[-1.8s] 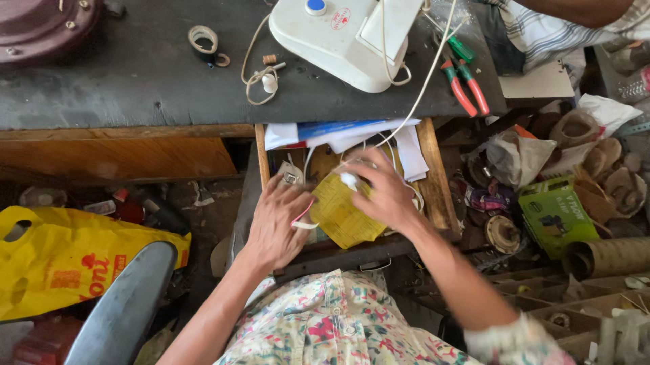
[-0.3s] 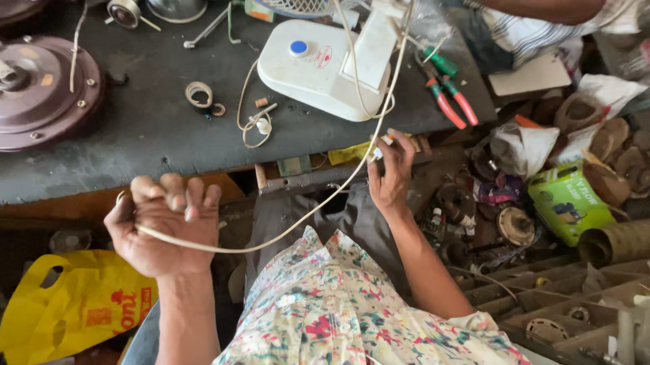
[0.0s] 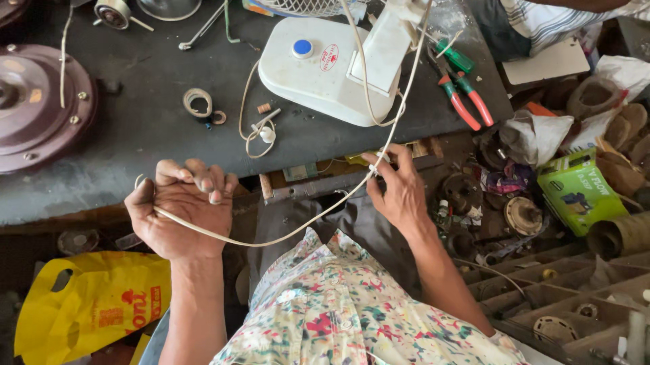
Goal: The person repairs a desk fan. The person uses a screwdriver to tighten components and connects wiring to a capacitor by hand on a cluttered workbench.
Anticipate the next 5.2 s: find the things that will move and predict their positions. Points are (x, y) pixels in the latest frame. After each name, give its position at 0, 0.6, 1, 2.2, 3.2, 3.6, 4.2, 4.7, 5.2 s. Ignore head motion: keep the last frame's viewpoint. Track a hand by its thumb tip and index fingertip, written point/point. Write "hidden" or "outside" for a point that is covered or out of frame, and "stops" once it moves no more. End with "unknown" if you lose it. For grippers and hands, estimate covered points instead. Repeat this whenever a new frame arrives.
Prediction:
white two-pin plug with orange end: (377, 164) (413, 168) (389, 178) (318, 160) (206, 160) (216, 146) (267, 146) (266, 147) (271, 138)
long white fan power cord: (350, 195) (351, 185) (354, 190) (404, 166) (370, 177) (382, 171) (381, 175) (375, 179) (363, 181)
wooden workbench drawer: (343, 172) (338, 181) (364, 180) stops
coiled beige cord with round white plug: (260, 136) (260, 136) (260, 136) (260, 136) (238, 102) (189, 87) stops
left hand: (141, 180)/(184, 187) (126, 157)/(173, 144) (131, 157)/(171, 148) (327, 188)/(283, 121) (199, 166)/(207, 145) (206, 154)/(210, 127) (266, 167)/(253, 129) (260, 167)/(230, 122) (253, 156)/(222, 126)
right hand: (372, 178)/(367, 154) (407, 179)/(406, 151) (386, 182)/(383, 162) (329, 170)/(316, 149) (253, 119)/(243, 113) (254, 115)/(233, 92) (276, 144)/(277, 127) (283, 145)/(289, 128) (291, 176)/(291, 142)

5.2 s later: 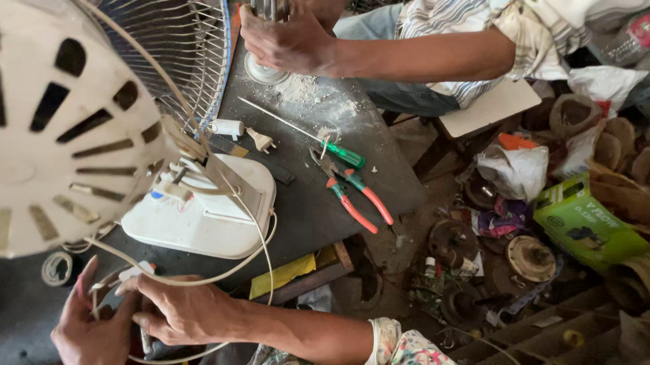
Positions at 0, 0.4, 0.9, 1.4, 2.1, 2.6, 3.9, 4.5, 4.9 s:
white two-pin plug with orange end: (135, 274) (120, 283) (130, 271) (131, 276) (135, 274) (133, 276) (130, 280) (144, 268) (144, 268)
long white fan power cord: (271, 279) (265, 280) (253, 289) (239, 292) (239, 299) (235, 299) (232, 309) (225, 295) (218, 294)
wooden workbench drawer: (284, 281) (284, 281) (284, 281) (284, 281) (284, 281) (284, 281) (245, 280) hidden hidden
left hand: (132, 288)/(96, 266) (122, 298)/(76, 274) (121, 290)/(70, 267) (121, 299)/(65, 274) (110, 297)/(78, 278) (102, 300)/(72, 282) (86, 311)/(64, 286) (76, 305)/(65, 284) (75, 312)/(56, 284)
right hand: (137, 321)/(130, 288) outside/(198, 359) (347, 141)/(346, 120) (311, 165)/(315, 148) (276, 200)/(272, 192) (274, 198)/(271, 192) (261, 308)/(258, 247) (255, 257)/(263, 234) (273, 249)/(267, 229)

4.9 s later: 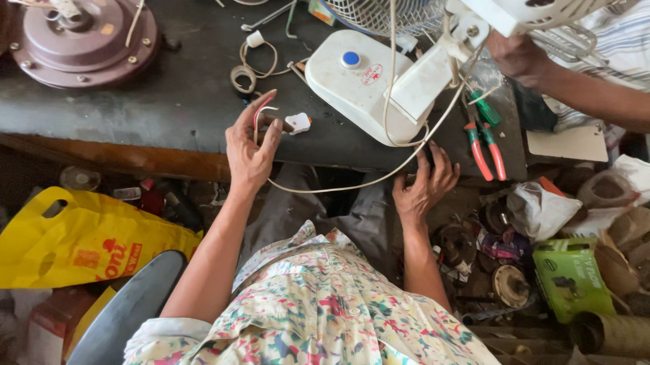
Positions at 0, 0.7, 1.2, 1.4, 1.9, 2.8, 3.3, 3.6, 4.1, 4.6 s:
long white fan power cord: (398, 169) (416, 160) (417, 158) (417, 160) (420, 163) (423, 167) (413, 168) (413, 169) (411, 168) (408, 167)
left hand: (277, 122)/(272, 91) (314, 185)/(333, 180) (349, 213)/(351, 216) (354, 217)/(364, 217) (364, 232)/(361, 225) (346, 283)/(339, 274) (353, 242)/(333, 250) (350, 240)/(332, 250) (348, 263)/(334, 262) (341, 257)/(321, 259)
right hand: (403, 168)/(419, 147) (373, 184)/(372, 165) (356, 211)/(360, 195) (365, 214)/(370, 194) (368, 228)/(373, 203) (410, 309)/(409, 299) (395, 242)/(394, 223) (363, 243)/(364, 220) (363, 265)/(367, 255) (420, 252)/(417, 234)

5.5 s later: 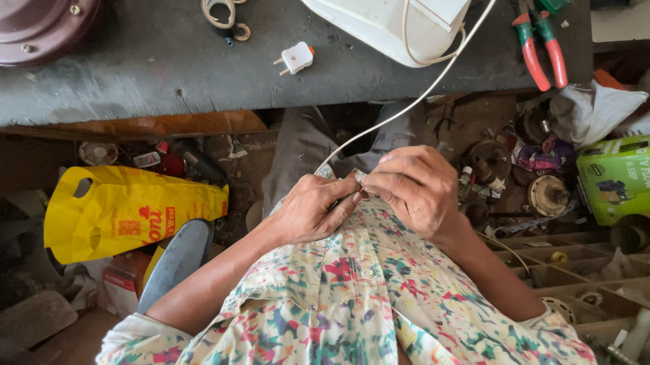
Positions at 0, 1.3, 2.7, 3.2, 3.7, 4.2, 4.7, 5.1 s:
long white fan power cord: (421, 98) (418, 100) (422, 99) (440, 91) (431, 103) stops
left hand: (358, 198)/(357, 196) (353, 177)/(354, 182) (352, 187)/(357, 205) (356, 189)/(357, 198) (358, 185)/(357, 193) (357, 181)/(357, 192) (355, 178)/(356, 198) (352, 173)/(356, 196)
right hand: (364, 187)/(366, 175) (372, 166)/(361, 162) (370, 189)/(366, 183) (381, 201)/(373, 194) (371, 186)/(369, 173) (375, 177)/(364, 167) (373, 189)/(368, 167) (373, 180)/(380, 160)

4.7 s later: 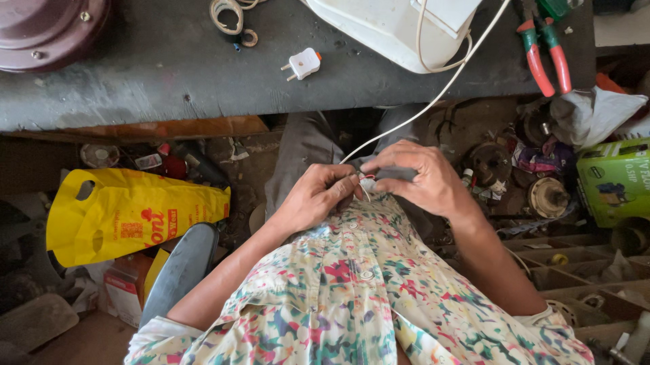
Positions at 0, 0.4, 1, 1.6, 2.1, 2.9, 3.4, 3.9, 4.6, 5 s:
left hand: (357, 178)/(358, 198) (354, 173)/(358, 196) (358, 178)/(358, 201) (359, 189)/(359, 201) (363, 182)/(362, 192) (355, 171)/(361, 187) (360, 175)/(364, 189) (361, 175)/(365, 189) (347, 161)/(352, 180) (360, 178)/(355, 198)
right hand: (375, 189)/(369, 167) (375, 179)/(382, 160) (369, 176)/(371, 166) (373, 185)/(365, 175) (375, 180)/(381, 168) (386, 148)/(387, 140) (368, 160)/(368, 154) (372, 162)/(371, 158) (361, 186)/(366, 169) (372, 184)/(379, 164)

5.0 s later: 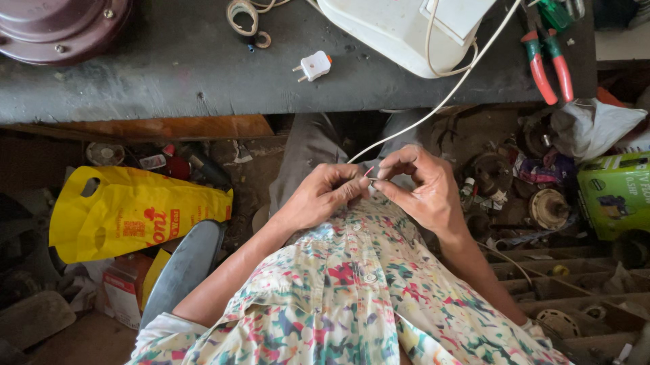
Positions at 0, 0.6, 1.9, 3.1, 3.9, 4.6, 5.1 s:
long white fan power cord: (444, 102) (449, 112) (465, 105) (458, 96) (460, 93) (459, 97) (454, 97)
left hand: (367, 180)/(360, 200) (375, 222)/(364, 229) (365, 180)/(353, 209) (361, 171)/(359, 201) (362, 173)/(356, 202) (366, 175)/(359, 201) (358, 163)/(359, 191)
right hand: (378, 186)/(385, 167) (392, 234)/(396, 223) (393, 181)/(398, 178) (370, 180)/(375, 167) (381, 191)/(379, 185) (374, 181)/(375, 168) (377, 172)/(380, 165)

